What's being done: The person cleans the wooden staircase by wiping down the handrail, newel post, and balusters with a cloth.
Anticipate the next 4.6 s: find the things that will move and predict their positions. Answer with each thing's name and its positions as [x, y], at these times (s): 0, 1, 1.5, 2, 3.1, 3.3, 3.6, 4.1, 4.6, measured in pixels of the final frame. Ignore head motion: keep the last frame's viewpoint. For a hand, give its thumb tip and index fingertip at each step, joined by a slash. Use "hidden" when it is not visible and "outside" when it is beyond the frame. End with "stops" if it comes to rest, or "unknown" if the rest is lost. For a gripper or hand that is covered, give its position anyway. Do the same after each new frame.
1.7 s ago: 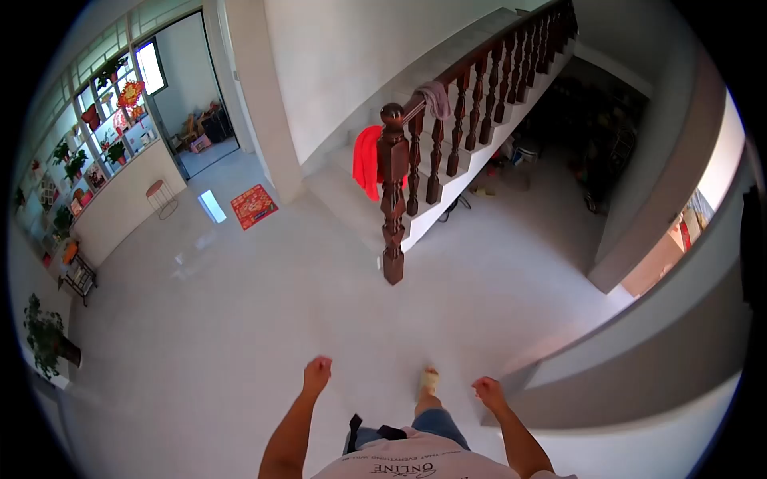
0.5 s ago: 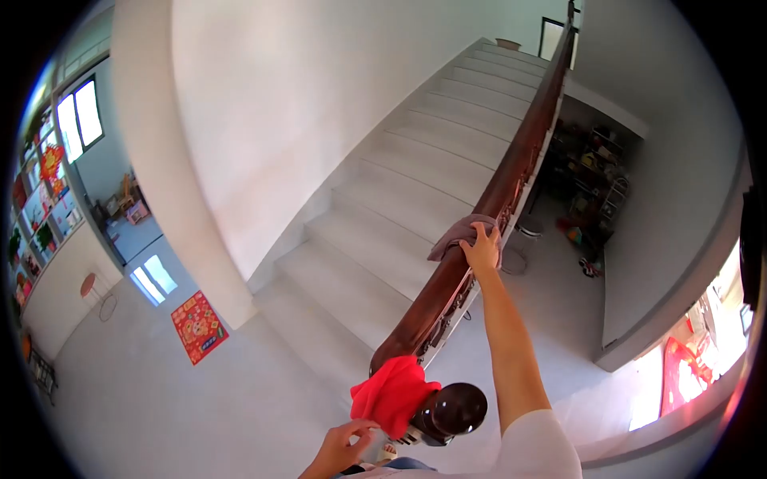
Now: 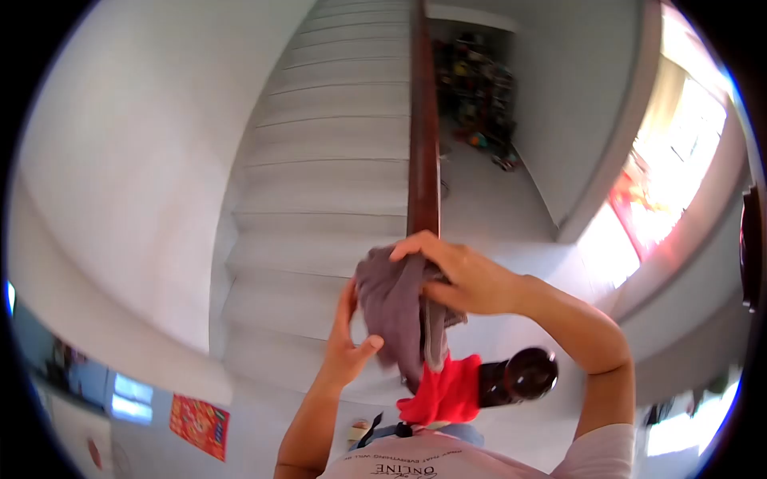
mauve cleaning cloth: [395, 302] [383, 439] [351, 455] [368, 398] [507, 455] [518, 465] [538, 439] [531, 360] [530, 363]
red fluffy towel: [443, 392] [443, 392] [447, 395] [424, 326] [438, 339] stops
left hand: [379, 333]/[360, 296] [333, 453]/[358, 429] [319, 453]/[343, 442] [345, 376]/[370, 368] [491, 471]/[513, 445] outside/[520, 456] [516, 439]/[526, 411] [559, 379]/[554, 342] [559, 393]/[561, 355]
right hand: [433, 292]/[408, 263] [426, 406]/[466, 401] [445, 399]/[473, 377] [433, 377]/[437, 357] [569, 473]/[567, 460] [594, 468]/[582, 459] [638, 425]/[633, 410] [577, 374]/[580, 350] [557, 383]/[573, 353]

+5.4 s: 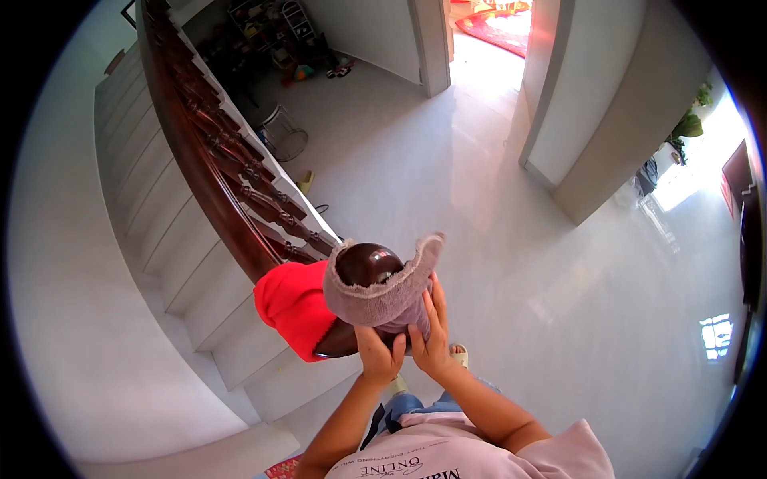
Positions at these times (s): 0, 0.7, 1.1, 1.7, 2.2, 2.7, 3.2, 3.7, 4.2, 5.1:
mauve cleaning cloth: [386, 299] [406, 320] [421, 324] [400, 328] [411, 313] [409, 321] [413, 329] [420, 325] [414, 325] [443, 338]
left hand: [397, 332]/[378, 308] [413, 335]/[401, 317] [406, 306]/[383, 289] [405, 336]/[386, 319] [398, 315]/[376, 309] [413, 316]/[405, 310] [414, 321]/[399, 305] [398, 313]/[389, 297] [422, 321]/[403, 314] [427, 345]/[431, 337]
right hand: [410, 322]/[419, 289] [405, 333]/[410, 306] [401, 258]/[390, 256] [409, 314]/[420, 289] [414, 297]/[414, 271] [416, 314]/[424, 292] [420, 320]/[422, 295] [430, 293]/[423, 294] [419, 318]/[418, 295] [454, 334]/[448, 327]

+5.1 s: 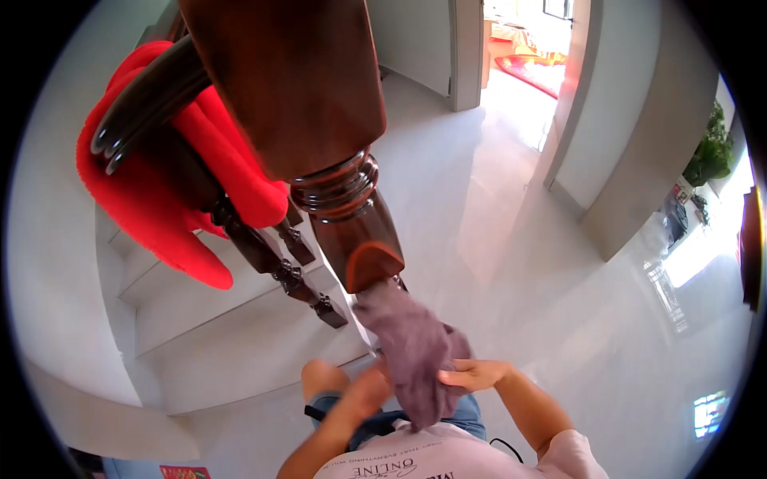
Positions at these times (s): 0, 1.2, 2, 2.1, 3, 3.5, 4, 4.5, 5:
mauve cleaning cloth: [413, 347] [383, 323] [379, 305] [379, 306] [299, 129] [321, 147] [355, 247] [353, 225] [386, 294]
left hand: [379, 353]/[393, 344] [275, 320]/[272, 305] [350, 294]/[324, 252] [342, 297]/[331, 261] [251, 157]/[213, 155] [323, 194]/[267, 164] [359, 275]/[327, 245] [359, 221]/[284, 188] [378, 298]/[367, 282]
right hand: [438, 339]/[428, 331] [515, 252]/[505, 242] [417, 269]/[397, 229] [417, 270]/[396, 232] [299, 62]/outside [322, 177]/[377, 95] [361, 269]/[396, 214] [379, 166]/[368, 145] [391, 287]/[399, 264]

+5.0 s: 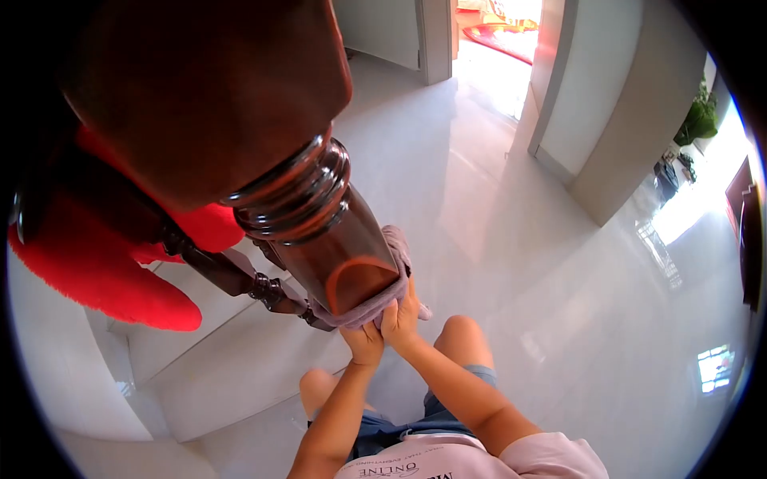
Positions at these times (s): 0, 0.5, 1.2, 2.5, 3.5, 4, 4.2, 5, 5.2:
mauve cleaning cloth: [381, 302] [374, 312] [388, 323] [396, 336] [383, 299] [403, 321] [403, 324] [388, 301] [394, 303]
left hand: [373, 308]/[357, 289] [387, 314]/[349, 295] [380, 326]/[378, 313] [396, 347]/[393, 344] [392, 328]/[373, 319] [413, 335]/[409, 339] [420, 328]/[423, 336] [400, 328]/[385, 335] [391, 330]/[376, 343]
right hand: [386, 295]/[392, 264] [398, 281]/[395, 265] [401, 318]/[402, 303] [411, 331]/[411, 326] [395, 282]/[387, 275] [407, 305]/[401, 307] [395, 299]/[392, 306] [353, 291]/[354, 302] [354, 308]/[350, 312]

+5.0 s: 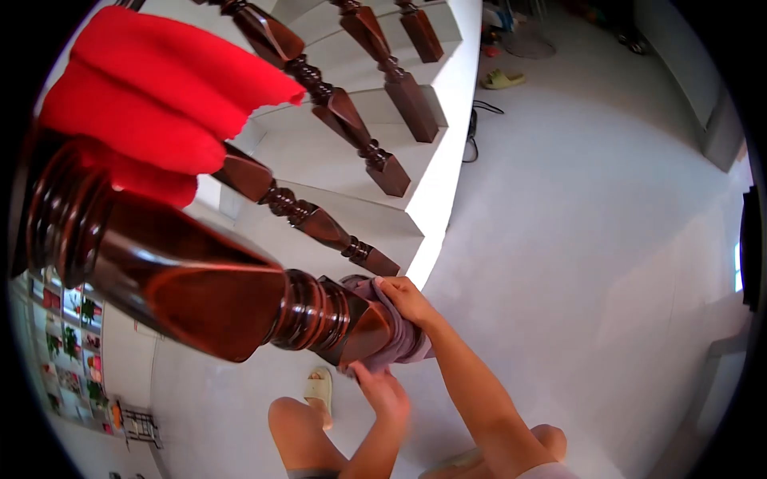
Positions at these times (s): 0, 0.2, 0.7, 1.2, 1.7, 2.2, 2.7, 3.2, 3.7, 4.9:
mauve cleaning cloth: [395, 329] [405, 335] [307, 358] [296, 341] [118, 309] [160, 327] hidden hidden hidden hidden
red fluffy towel: [162, 96] [162, 96] [162, 96] [162, 96] [162, 96] [162, 96] [162, 96] [162, 96] [162, 96] [126, 15]
left hand: [353, 362]/[359, 345] [352, 352]/[351, 340] [263, 370]/[275, 324] [242, 351]/[261, 308] [69, 282]/[91, 228] [132, 275]/[168, 257] unknown
right hand: [378, 286]/[374, 293] [375, 296]/[371, 294] [330, 258]/[318, 259] [356, 314]/[344, 271] [92, 117]/[146, 115] [158, 167]/[189, 196] unknown

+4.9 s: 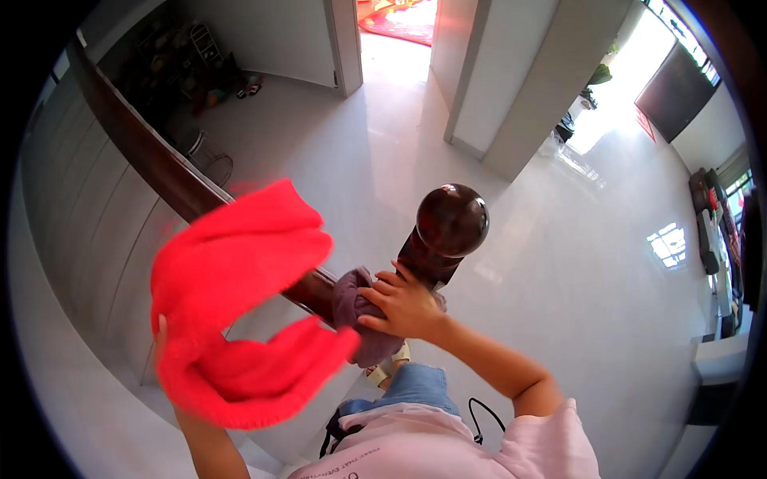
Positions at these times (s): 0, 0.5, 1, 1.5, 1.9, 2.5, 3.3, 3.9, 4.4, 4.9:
mauve cleaning cloth: [362, 311] [383, 318] [389, 305] [380, 315] [373, 323] [373, 318] [362, 334] [393, 327] [261, 289] [370, 339]
red fluffy towel: [234, 299] [285, 327] [296, 317] [399, 276] [454, 217] [468, 220] [467, 212] stops
left hand: [161, 321]/[175, 302] [229, 363]/[240, 335] [222, 329]/[240, 306] [409, 211]/[429, 195] [461, 213]/[434, 220] [445, 240]/[453, 195] [351, 347]/[335, 325] [383, 370]/[373, 360] [236, 291]/[218, 282] [340, 343]/[334, 304]
right hand: [362, 314]/[368, 288] [401, 309]/[395, 290] [378, 344]/[380, 328] [351, 353]/[351, 331] [354, 357]/[355, 342] [347, 353]/[349, 333] [351, 331]/[365, 305] [407, 336]/[413, 312] [288, 300]/[281, 283] [348, 339]/[374, 334]

